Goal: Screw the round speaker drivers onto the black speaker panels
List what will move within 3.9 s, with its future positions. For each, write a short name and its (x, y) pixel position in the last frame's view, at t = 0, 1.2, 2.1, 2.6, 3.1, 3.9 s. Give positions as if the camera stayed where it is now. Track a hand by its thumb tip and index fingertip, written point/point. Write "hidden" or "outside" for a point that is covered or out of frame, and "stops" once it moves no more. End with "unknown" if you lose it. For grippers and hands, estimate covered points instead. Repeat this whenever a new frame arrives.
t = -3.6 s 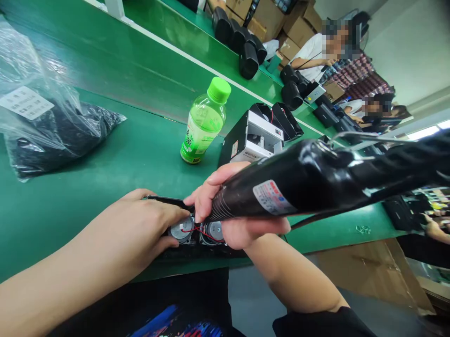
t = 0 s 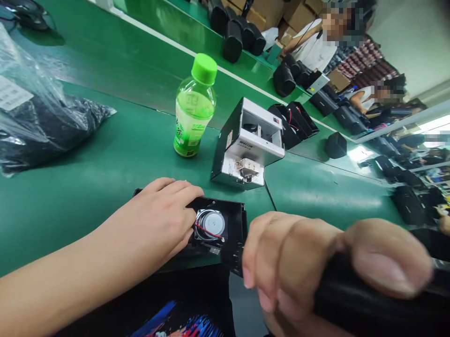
black electric screwdriver: hidden hidden outside (422, 172) outside (384, 265)
black speaker panel with two drivers: (191, 227) (190, 224) (207, 222) (175, 227) (262, 205) (182, 225)
left hand: (189, 218)/(181, 230) (181, 213)/(179, 225) (231, 156)/(221, 171) (163, 234)/(168, 242) (243, 140)/(234, 149) (154, 229)/(167, 219)

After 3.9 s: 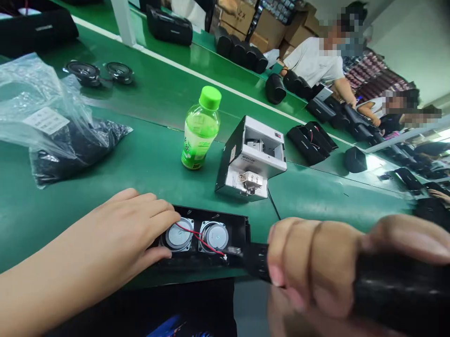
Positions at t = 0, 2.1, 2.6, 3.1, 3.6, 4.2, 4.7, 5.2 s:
black electric screwdriver: (366, 284) (410, 243) (404, 156) (334, 206) (252, 266) (230, 263) (214, 314) outside

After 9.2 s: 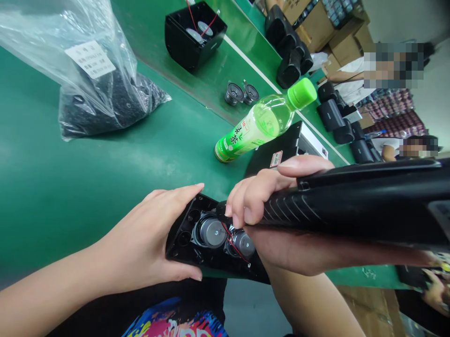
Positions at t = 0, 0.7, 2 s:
black electric screwdriver: (330, 204) (355, 196) hidden
black speaker panel with two drivers: (218, 238) (244, 252) (243, 250)
left hand: (202, 274)/(202, 188) (196, 262)/(197, 190) (193, 259)/(196, 186)

